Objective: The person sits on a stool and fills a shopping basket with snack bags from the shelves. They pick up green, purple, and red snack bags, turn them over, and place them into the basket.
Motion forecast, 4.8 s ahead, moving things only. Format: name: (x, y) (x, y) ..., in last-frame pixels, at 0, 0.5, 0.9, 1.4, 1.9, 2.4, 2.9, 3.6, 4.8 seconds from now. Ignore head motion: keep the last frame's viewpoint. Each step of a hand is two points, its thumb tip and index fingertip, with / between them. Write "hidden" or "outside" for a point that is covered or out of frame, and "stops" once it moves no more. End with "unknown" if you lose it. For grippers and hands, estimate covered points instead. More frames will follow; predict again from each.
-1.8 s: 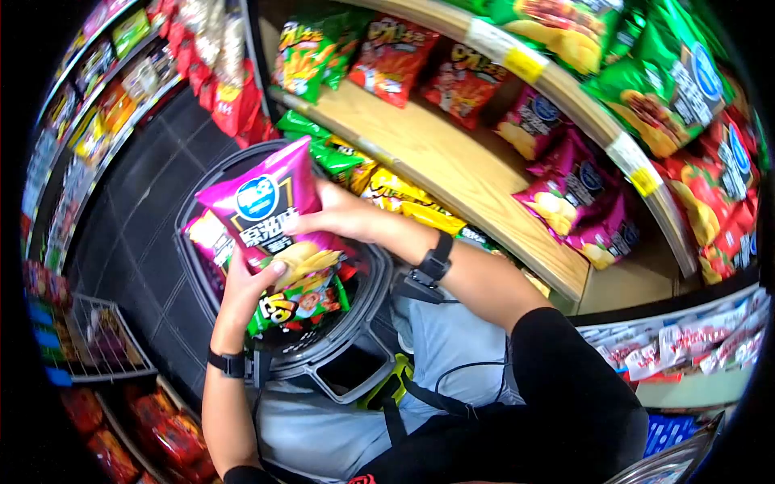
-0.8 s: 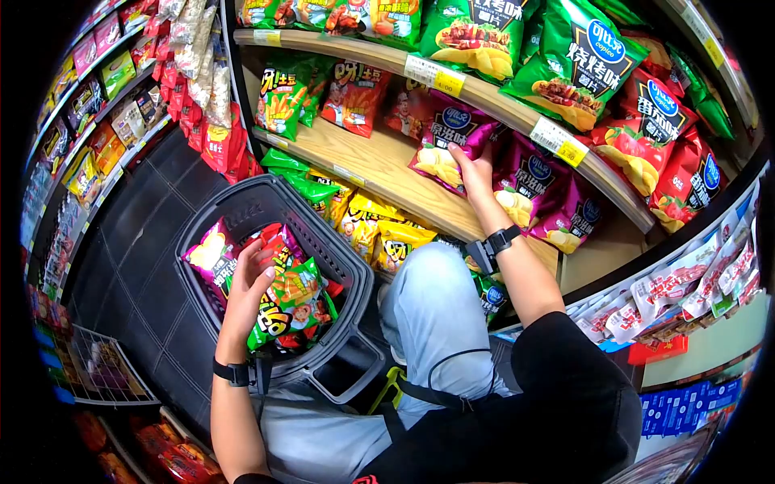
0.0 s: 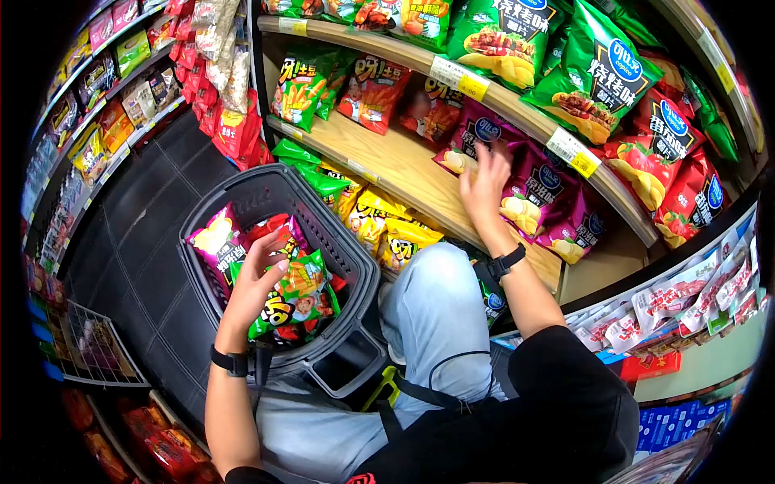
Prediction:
purple chip bag: (222, 244) (222, 244) (222, 244) (214, 243) (220, 239) (231, 237) (226, 233) (257, 213) (283, 207)
left hand: (285, 259)/(279, 230) (285, 262)/(284, 242) (278, 256)/(276, 241) (229, 256)/(217, 250) (225, 253)/(225, 253) (233, 246)/(233, 251) (226, 240)/(226, 243) (256, 243)/(222, 209) (262, 241)/(234, 212)
right hand: (471, 164)/(486, 135) (435, 162)/(443, 139) (425, 167)/(429, 148) (295, 250)/(302, 243) (294, 251)/(300, 242) (300, 256)/(306, 245) (301, 258)/(309, 248) (297, 211)/(304, 170) (293, 203)/(290, 187)

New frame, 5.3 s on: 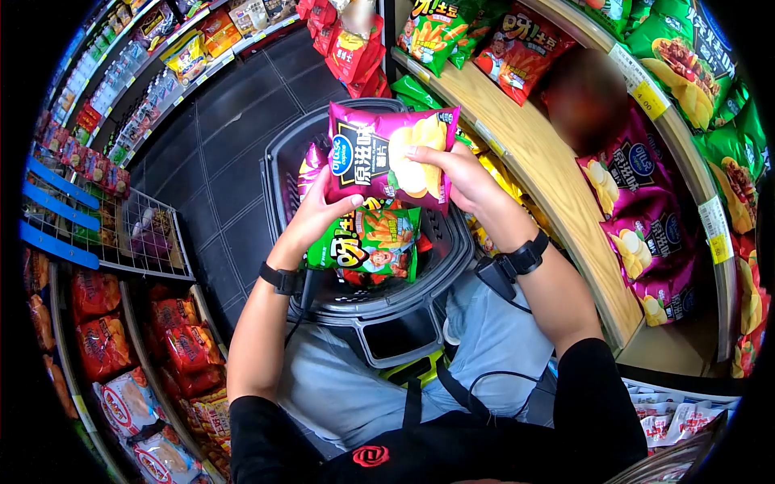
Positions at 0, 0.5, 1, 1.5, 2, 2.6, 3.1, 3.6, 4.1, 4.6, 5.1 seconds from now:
purple chip bag: (390, 155) (391, 154) (395, 146) (398, 144) (356, 158) (377, 196) (447, 160) (608, 185) (608, 197) stops
left hand: (363, 195)/(351, 157) (361, 195)/(351, 162) (359, 193)/(345, 168) (360, 189)/(358, 181) (306, 156)/(338, 146) (334, 179)/(347, 164) (316, 162)/(363, 158) (306, 165)/(351, 165) (308, 170)/(351, 172) (305, 168)/(344, 170) (322, 198)/(311, 184)
right hand: (408, 149)/(400, 136) (409, 147)/(401, 135) (414, 140)/(408, 130) (414, 140)/(408, 127) (395, 165)/(387, 147) (404, 187)/(392, 174) (471, 148)/(454, 146) (616, 192)/(628, 183) (610, 213)/(638, 203) (593, 233)/(642, 224) (438, 241)/(449, 231)

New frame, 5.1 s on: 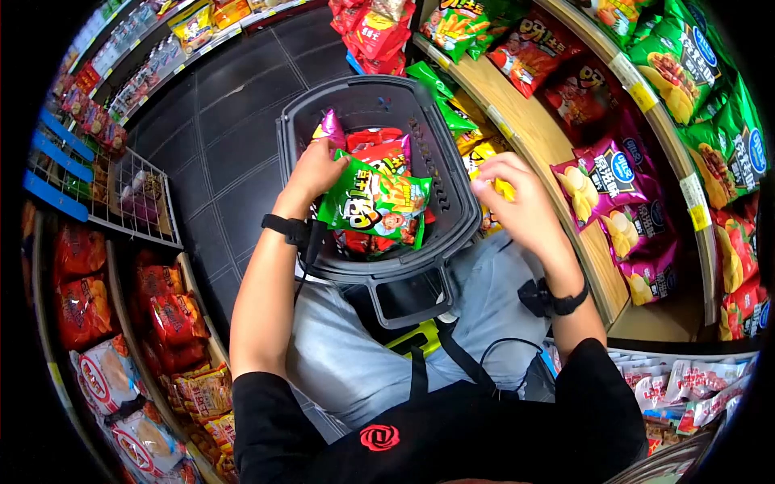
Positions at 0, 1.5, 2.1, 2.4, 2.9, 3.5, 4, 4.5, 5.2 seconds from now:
purple chip bag: (329, 131) (376, 97) (418, 148) (425, 157) (434, 152) (422, 147) (420, 135) (598, 201) (639, 244)
left hand: (347, 155)/(334, 142) (356, 127)/(358, 127) (358, 133)/(367, 142) (358, 133)/(365, 145) (378, 164)/(370, 138) (415, 184)/(406, 137) (404, 150)/(403, 132) (404, 153)/(416, 147) (401, 154)/(409, 154)
right hand: (475, 186)/(482, 180) (431, 155)/(436, 138) (457, 111)/(453, 100) (468, 105)/(463, 106) (461, 110)/(461, 111) (465, 129)/(489, 97) (434, 147)/(472, 94) (621, 222)/(632, 193) (639, 255)/(660, 250)

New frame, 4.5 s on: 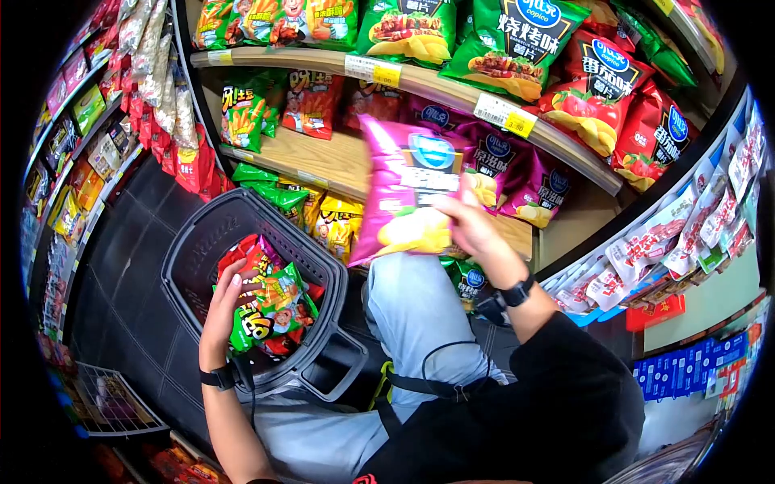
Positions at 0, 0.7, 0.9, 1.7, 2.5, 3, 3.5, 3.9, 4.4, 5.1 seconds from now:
purple chip bag: (412, 191) (497, 184) (497, 188) (499, 194) (522, 205) (498, 193) (484, 198) stops
purple chip bag: (271, 252) (271, 252) (271, 252) (271, 252) (271, 252) (271, 252) (271, 252) (271, 252) (262, 250) (246, 247)
green potato stick snack bag: (272, 307) (272, 307) (272, 307) (272, 307) (272, 307) (272, 307) (272, 307) (272, 307) (260, 308) (252, 309)
left hand: (234, 272)/(246, 257) (235, 273)/(246, 265) (233, 271)/(245, 264) (234, 273)/(247, 266) (234, 274)/(247, 268) (235, 278)/(245, 270) (229, 276)/(237, 270) (211, 281)/(210, 284) (218, 289)/(206, 287) (211, 294)/(199, 291)
right hand: (432, 198)/(440, 159) (498, 196)/(520, 173) (497, 202)/(518, 176) (503, 199)/(549, 183) (525, 198)/(587, 194) (484, 200)/(525, 169) (478, 194)/(522, 167) (330, 238)/(336, 234) (247, 256)/(253, 258) (244, 249)/(250, 256)

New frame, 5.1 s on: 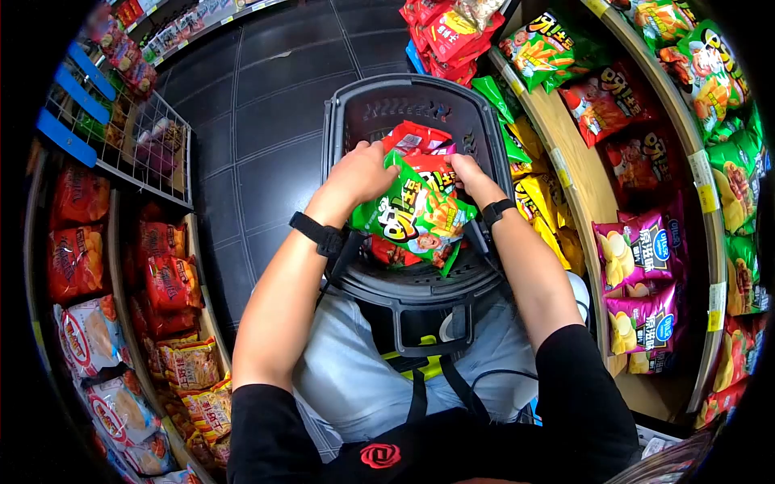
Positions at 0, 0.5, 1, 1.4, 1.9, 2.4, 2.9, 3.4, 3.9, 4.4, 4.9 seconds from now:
purple chip bag: (447, 151) (467, 159) (466, 163) (469, 186) (489, 176) (492, 195) (540, 225) (667, 368) (649, 389) (647, 366) (648, 373)
green potato stick snack bag: (412, 212) (416, 229) (432, 238) stops
left hand: (394, 166)/(379, 148) (401, 167)/(389, 147) (434, 194)/(425, 127) (448, 215)/(460, 143) (454, 191)/(476, 138) (480, 189)/(508, 173) (505, 211)/(546, 185) (509, 208)/(552, 178) (504, 216)/(544, 186) stops
right hand: (443, 151)/(441, 160) (473, 148)/(471, 149) (516, 176)/(503, 164) (509, 197)/(496, 183) (551, 180)/(545, 165) (541, 175)/(520, 160) (578, 240)/(569, 180) (658, 392)/(690, 402) (641, 404)/(668, 422) (635, 383)/(653, 393) (653, 385)/(665, 403)

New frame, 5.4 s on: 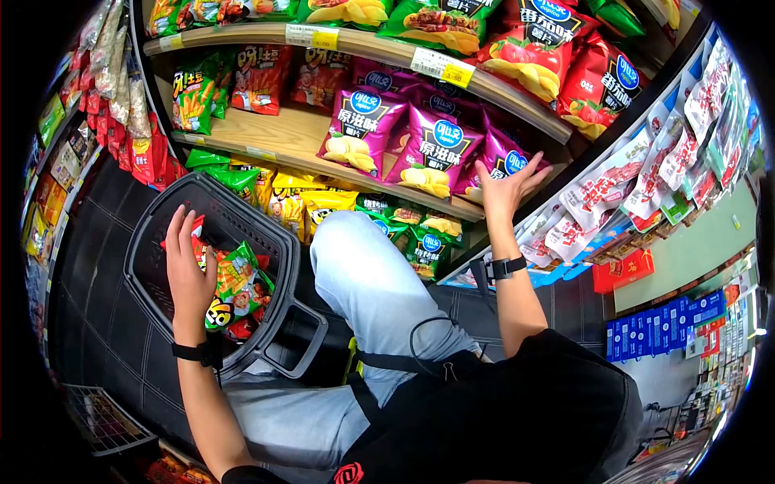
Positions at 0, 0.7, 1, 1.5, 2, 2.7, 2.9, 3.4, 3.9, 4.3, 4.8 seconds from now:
green potato stick snack bag: (236, 288) (236, 288) (236, 288) (214, 296) (217, 291) (194, 260) (183, 259) (181, 186) (182, 170) (189, 150) (187, 89)
left hand: (202, 244)/(192, 208) (201, 246)/(191, 212) (196, 246)/(184, 216) (176, 284)/(164, 279) (186, 293)/(175, 287) (158, 248)/(161, 244) (134, 255)/(134, 250) (129, 266)/(108, 254) (136, 271)/(113, 255) (142, 269)/(120, 253) (141, 268)/(121, 252)
right hand: (482, 160)/(544, 149) (481, 166)/(534, 146) (432, 180)/(441, 179) (229, 285)/(229, 273) (222, 277)/(211, 258) (225, 269)/(195, 223) (219, 269)/(191, 233) (187, 190)/(185, 184) (191, 187)/(193, 171) (201, 170)/(203, 152) (200, 64)/(202, 64)

